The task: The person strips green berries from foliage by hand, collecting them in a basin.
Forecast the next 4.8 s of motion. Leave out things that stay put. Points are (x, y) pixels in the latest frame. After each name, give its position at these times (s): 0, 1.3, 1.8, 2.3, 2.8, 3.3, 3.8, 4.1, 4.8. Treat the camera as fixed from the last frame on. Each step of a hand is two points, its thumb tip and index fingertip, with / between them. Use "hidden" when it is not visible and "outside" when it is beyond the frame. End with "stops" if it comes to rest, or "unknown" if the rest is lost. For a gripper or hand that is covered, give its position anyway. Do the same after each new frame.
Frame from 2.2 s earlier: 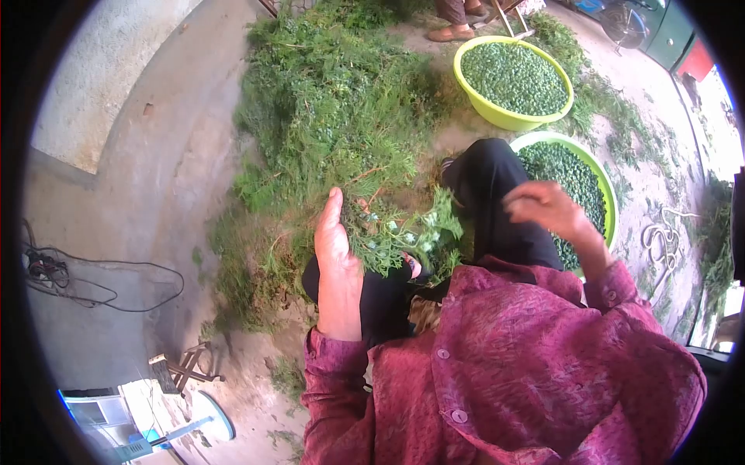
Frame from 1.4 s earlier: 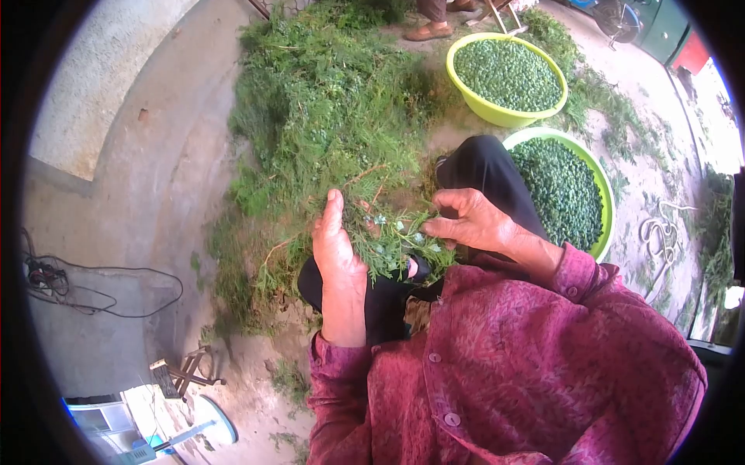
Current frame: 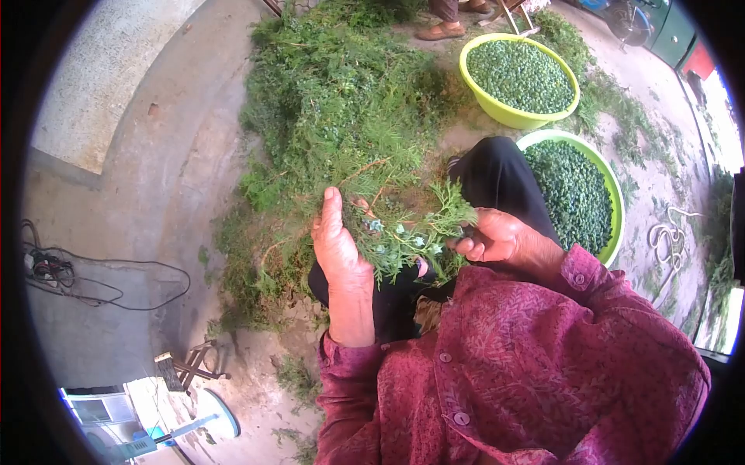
large cypress branch: (382, 219) (372, 214) (345, 208) (361, 212) (349, 205) (368, 207) (372, 201) (381, 204) (404, 165)
handful of green berries: hidden hidden (457, 257) hidden hidden hidden hidden hidden (611, 229)
left hand: (329, 190)/(339, 195) (312, 189)/(326, 192) (287, 193)/(303, 194) (306, 193)/(317, 193) (297, 192)/(311, 193) (318, 186)/(330, 187) (318, 183)/(331, 184) (337, 181)/(349, 183) (357, 152)/(366, 151)
right hand: (453, 219)/(444, 225) (427, 219)/(425, 225) (455, 248)/(443, 253) (405, 243)/(411, 247) (437, 234)/(436, 236) (405, 232)/(414, 241) (415, 213)/(415, 220) (407, 213)/(404, 217) (615, 213)/(611, 215)

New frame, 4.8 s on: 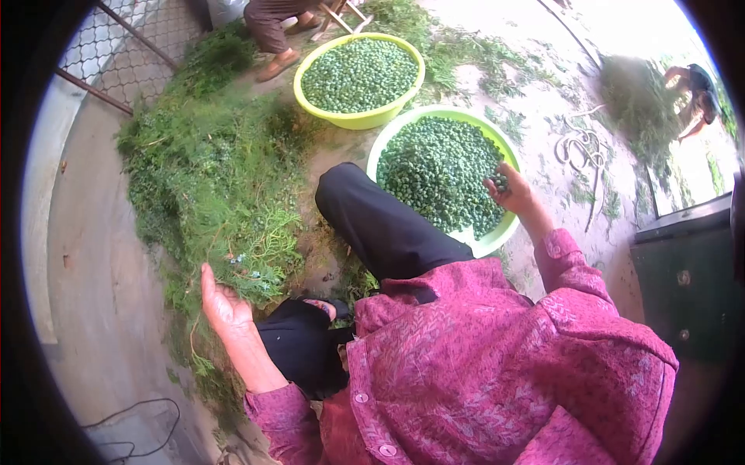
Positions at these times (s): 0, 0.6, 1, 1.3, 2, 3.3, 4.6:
large cypress branch: (247, 250) (245, 236) (218, 236) (213, 240) (218, 248) (199, 238) (201, 243)
left hand: (202, 263)/(212, 254) (221, 233)/(227, 235) (209, 237)/(214, 246) (204, 240)/(210, 252) (204, 247)/(209, 245) (193, 250)/(199, 247) (193, 252)/(199, 250)
right hand: (496, 165)/(494, 168) (368, 150)/(365, 155) (228, 245)/(232, 241) (228, 251)/(228, 234) (229, 252)/(225, 246) (217, 270)/(220, 263) (218, 269)/(230, 268)

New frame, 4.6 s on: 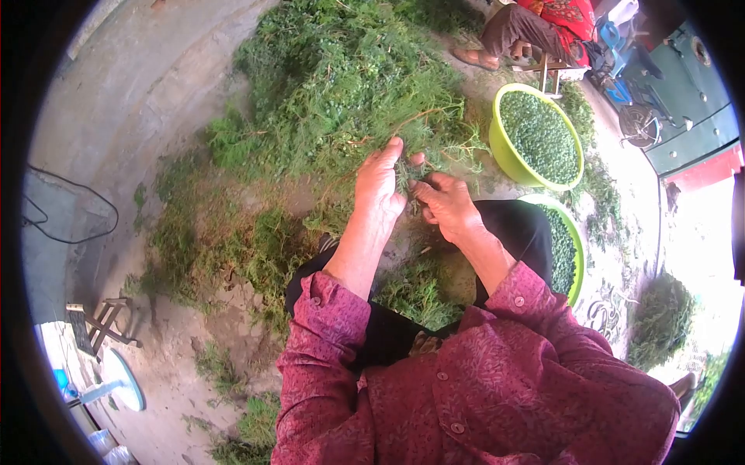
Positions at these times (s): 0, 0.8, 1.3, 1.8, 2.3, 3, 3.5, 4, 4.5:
large cypress branch: (412, 142) (411, 137) (412, 138) (398, 129) (403, 139) (404, 138) (410, 144) (411, 146) (397, 138)
handful of green berries: hidden hidden hidden (416, 249) (428, 231) (443, 209) (444, 212) (445, 215) (447, 218)
left hand: (396, 139)/(396, 142) (379, 133)/(391, 138) (381, 132)/(389, 135) (353, 127)/(361, 127) (371, 129)/(382, 133) (365, 127)/(375, 132) (379, 132)/(384, 136) (381, 131)/(385, 137) (359, 130)/(364, 127)
right hand: (411, 184)/(417, 194) (418, 193)/(414, 192) (406, 186)/(409, 193) (419, 238)/(408, 237) (435, 178)/(429, 179) (445, 192)/(435, 192) (428, 172)/(418, 168) (432, 177)/(434, 168) (445, 202)/(446, 199)

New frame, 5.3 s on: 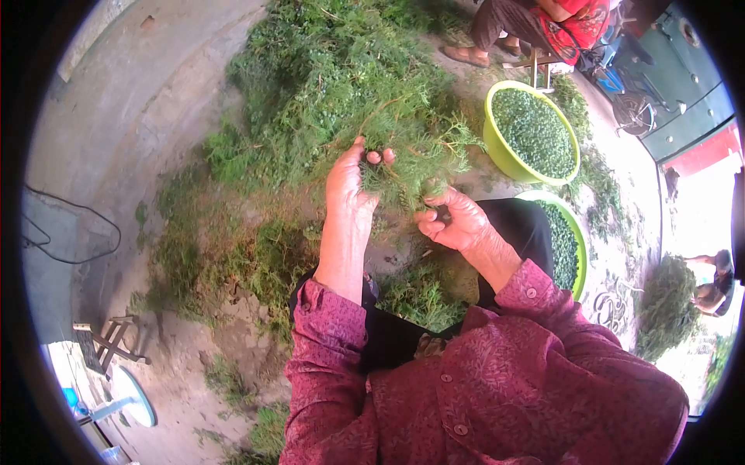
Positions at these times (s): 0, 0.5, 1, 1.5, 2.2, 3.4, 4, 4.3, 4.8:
large cypress branch: (398, 149) (403, 162) (418, 169) (335, 190) hidden hidden hidden hidden hidden
small cypress sprig with berries: hidden hidden hidden hidden (355, 208) (364, 179) (378, 181) (389, 191) (391, 192)
handful of green berries: (441, 214) (581, 232) hidden hidden hidden hidden hidden hidden hidden
left hand: (360, 139)/(367, 139) (367, 134)/(367, 136) (389, 138)/(391, 146) (318, 167)/(316, 170) (348, 226)/(339, 214) (361, 191)/(360, 191) (376, 191)/(377, 193) (384, 192)/(388, 191) (390, 196)/(391, 198)
right hand: (430, 196)/(433, 187) (579, 217)/(581, 215) (555, 262)/(563, 253) (532, 221)/(534, 212) (407, 198)/(406, 194) (409, 176)/(408, 180) (397, 179)/(397, 176) (389, 189)/(394, 186) (394, 191)/(396, 192)

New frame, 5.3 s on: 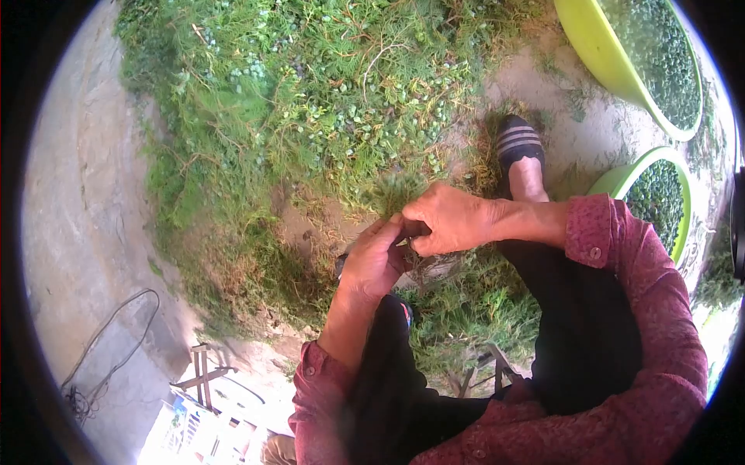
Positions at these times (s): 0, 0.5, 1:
small cypress sprig with berries: (402, 207) (380, 219) (374, 220)
left hand: (394, 216)/(413, 213) (374, 238)/(378, 234) (370, 241)/(378, 224)
right hand: (419, 244)/(420, 224) (476, 140)/(468, 142) (447, 169)/(444, 173)

